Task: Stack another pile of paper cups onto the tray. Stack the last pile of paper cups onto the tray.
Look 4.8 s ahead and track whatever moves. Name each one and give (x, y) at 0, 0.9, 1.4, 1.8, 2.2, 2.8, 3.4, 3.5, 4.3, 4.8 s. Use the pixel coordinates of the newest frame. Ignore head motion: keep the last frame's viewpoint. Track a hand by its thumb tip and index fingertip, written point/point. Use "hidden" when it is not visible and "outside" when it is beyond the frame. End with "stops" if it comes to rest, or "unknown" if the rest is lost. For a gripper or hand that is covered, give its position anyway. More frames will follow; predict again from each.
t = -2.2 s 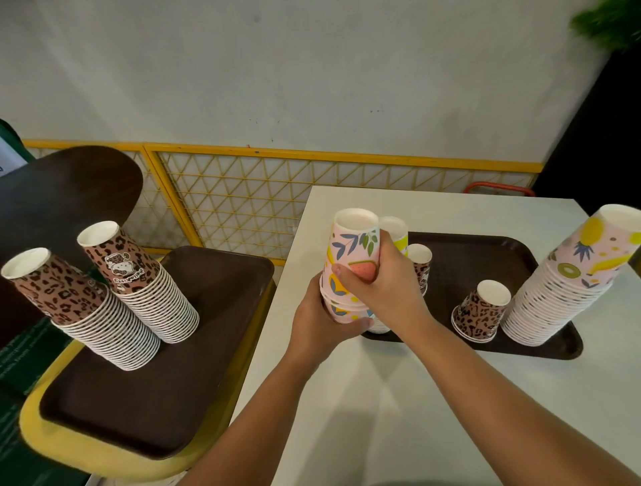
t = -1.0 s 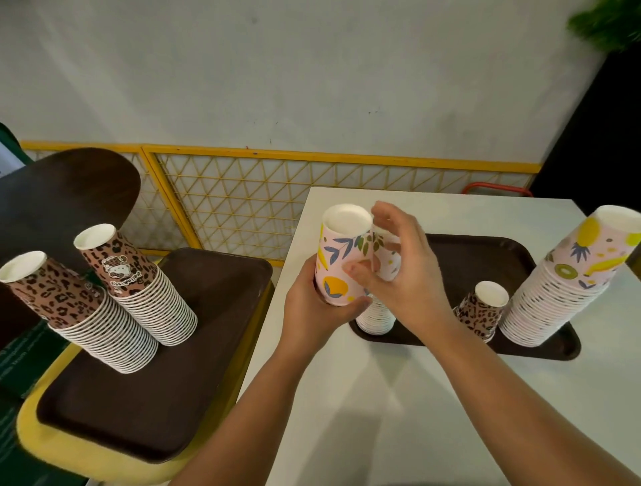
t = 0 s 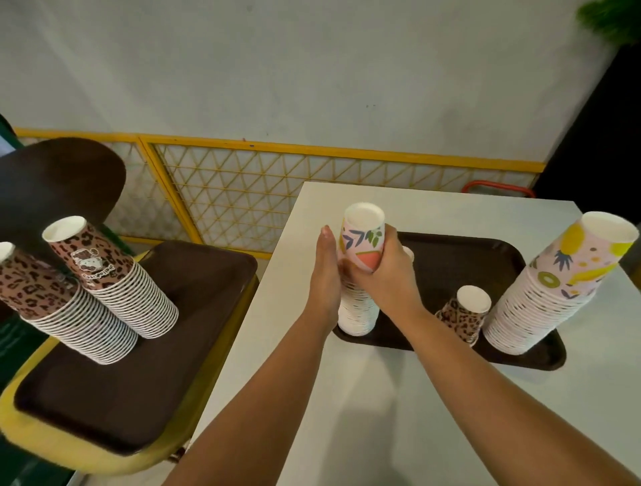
leopard-print paper cup stack: (113, 280) (113, 280) (113, 280) (128, 265) (157, 267) (190, 263) (328, 309) (356, 314) (391, 321) (393, 314)
left hand: (330, 229)/(354, 229) (177, 265)/(155, 256) (136, 279)/(68, 262) (150, 284)/(91, 263) (175, 303)/(136, 280) (207, 318)/(180, 284) (343, 384)/(322, 323) (371, 391)/(349, 329) (409, 392)/(377, 331) (407, 388)/(378, 328)
right hand: (337, 260)/(366, 224) (218, 244)/(231, 207) (85, 264)/(105, 223) (82, 259)/(112, 221) (109, 263)/(139, 226) (134, 255)/(165, 215) (282, 298)/(320, 244) (328, 300)/(362, 249) (396, 294)/(406, 242) (411, 264)/(416, 223)

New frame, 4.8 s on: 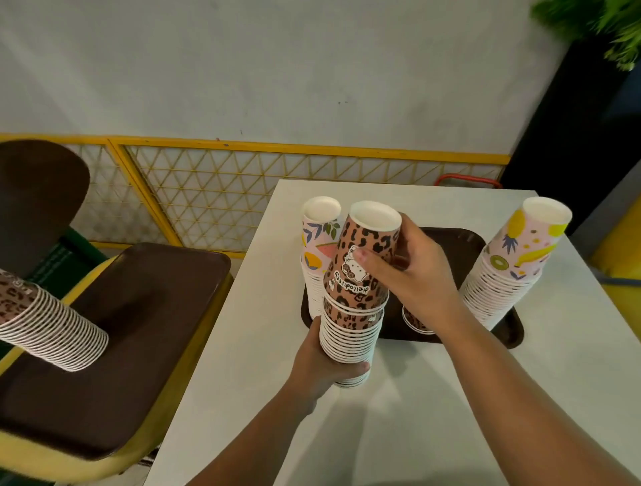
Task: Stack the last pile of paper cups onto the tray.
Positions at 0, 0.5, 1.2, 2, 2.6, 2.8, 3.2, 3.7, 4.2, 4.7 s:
leopard-print paper cup stack: (355, 303) (337, 317) (326, 316) (364, 310) (349, 324) (343, 326) (346, 319) (367, 314) (357, 328) (348, 324)
left hand: (370, 372)/(346, 318) (355, 378)/(327, 324) (347, 374)/(318, 322) (382, 378)/(355, 320) (366, 382)/(340, 325) (361, 384)/(334, 329) (366, 379)/(340, 324) (387, 381)/(361, 320) (376, 384)/(353, 324) (368, 379)/(343, 324)
right hand: (357, 251)/(365, 212) (427, 155)/(430, 153) (362, 233)/(384, 211) (364, 272)/(380, 233) (400, 197)/(417, 185) (372, 221)/(392, 204) (383, 219)/(388, 206) (365, 289)/(375, 247) (419, 201)/(416, 189) (373, 208)/(393, 188)

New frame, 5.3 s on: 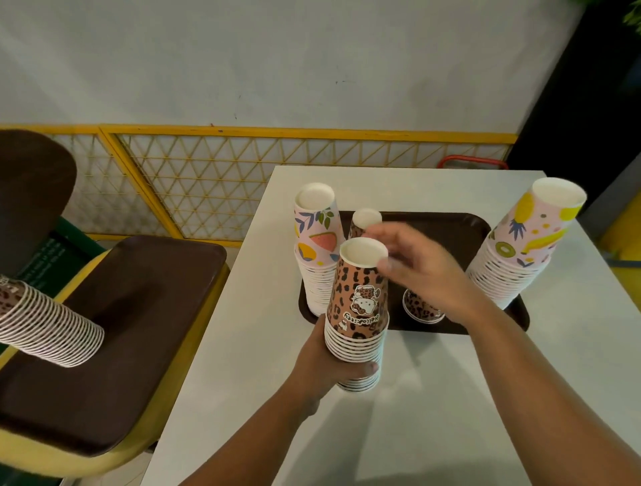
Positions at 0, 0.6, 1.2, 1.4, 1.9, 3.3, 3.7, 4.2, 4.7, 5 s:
leopard-print paper cup stack: (358, 313) (368, 309) (353, 321) (354, 320) (364, 319) (348, 327) (348, 319) (374, 316) (359, 335) (352, 329)
left hand: (376, 375)/(353, 313) (384, 377)/(363, 316) (372, 377)/(352, 317) (373, 376)/(352, 317) (384, 376)/(361, 314) (369, 380)/(346, 318) (372, 370)/(348, 309) (395, 370)/(371, 306) (380, 379)/(359, 317) (372, 378)/(353, 318)
right hand: (370, 256)/(365, 227) (368, 268)/(379, 227) (375, 185)/(400, 162) (359, 202)/(384, 175) (377, 264)/(369, 234) (362, 182)/(388, 157) (366, 209)/(376, 189) (363, 295)/(371, 246) (386, 214)/(401, 186) (400, 150)/(429, 132)

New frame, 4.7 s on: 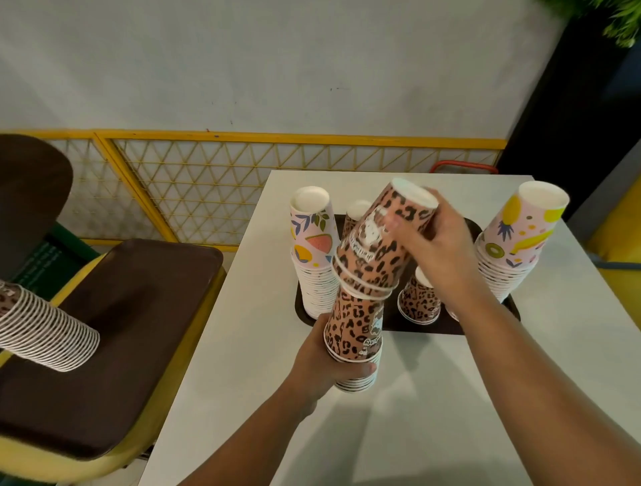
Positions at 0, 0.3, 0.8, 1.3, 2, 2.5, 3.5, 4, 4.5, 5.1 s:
leopard-print paper cup stack: (355, 335) (348, 329) (349, 325) (359, 318) (389, 330) (375, 331) (341, 324) (358, 313) (366, 334) (353, 319)
left hand: (376, 377)/(354, 317) (367, 377)/(349, 318) (366, 372)/(350, 312) (378, 366)/(358, 312) (418, 372)/(371, 316) (404, 378)/(359, 323) (369, 364)/(338, 318) (379, 353)/(351, 304) (390, 364)/(362, 313) (376, 358)/(349, 311)
right hand: (379, 216)/(394, 189) (393, 155)/(420, 138) (348, 207)/(377, 175) (360, 270)/(362, 240) (379, 308)/(385, 262) (365, 296)/(373, 254) (350, 215)/(377, 179) (343, 314)/(350, 259) (375, 255)/(384, 219) (358, 176)/(383, 144)

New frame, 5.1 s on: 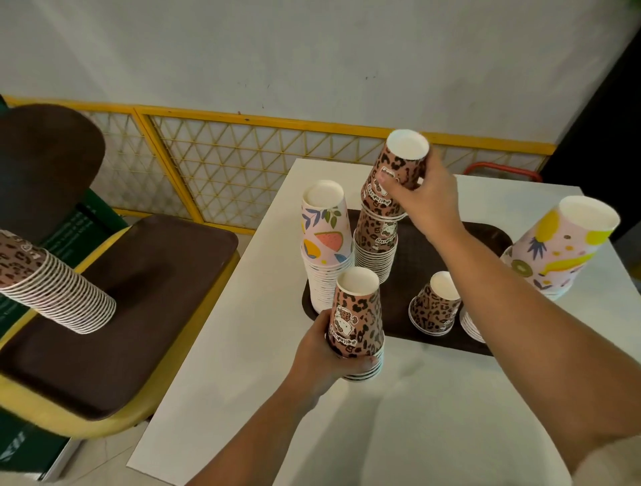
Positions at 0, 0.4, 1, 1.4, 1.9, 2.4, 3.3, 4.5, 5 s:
leopard-print paper cup stack: (357, 323) (362, 318) (376, 308) (364, 318) (360, 314) (373, 313) (368, 312) (436, 192) (393, 161)
left hand: (376, 366)/(354, 314) (382, 361)/(360, 308) (389, 365)/(371, 310) (381, 365)/(361, 316) (377, 358)/(357, 310) (389, 358)/(370, 313) (383, 361)/(360, 311) (446, 254)/(390, 198) (380, 194)/(356, 186)
right hand: (378, 173)/(410, 141) (380, 238)/(393, 204) (360, 300)/(376, 252) (394, 150)/(424, 127) (367, 181)/(399, 154) (349, 320)/(367, 258) (391, 134)/(437, 101) (407, 209)/(441, 155) (369, 170)/(407, 132)

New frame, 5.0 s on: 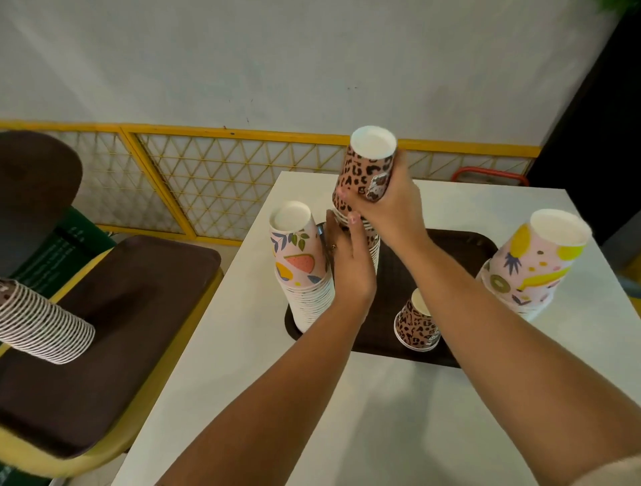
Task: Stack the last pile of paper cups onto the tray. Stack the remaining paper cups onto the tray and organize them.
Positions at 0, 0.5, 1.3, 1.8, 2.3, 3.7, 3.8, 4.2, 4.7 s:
leopard-print paper cup stack: (364, 178) (358, 206) stops
leopard-print paper cup stack: (38, 322) (38, 322) (38, 322) (38, 322) outside (98, 283) (120, 287) (243, 312) (351, 339)
left hand: (351, 213)/(329, 203) (351, 221)/(334, 215) (258, 229)/(240, 200) (84, 315)/(32, 299) (12, 330)/outside (120, 340)/(83, 299) (143, 349)/(120, 301) (255, 390)/(245, 323) (362, 428)/(344, 345)
right hand: (338, 188)/(376, 148) (337, 220)/(367, 187) (304, 192)/(293, 160) (122, 280)/(117, 246) outside/(5, 275) outside/(55, 243) (3, 305)/(63, 242) (140, 331)/(197, 260) (327, 317)/(367, 246)

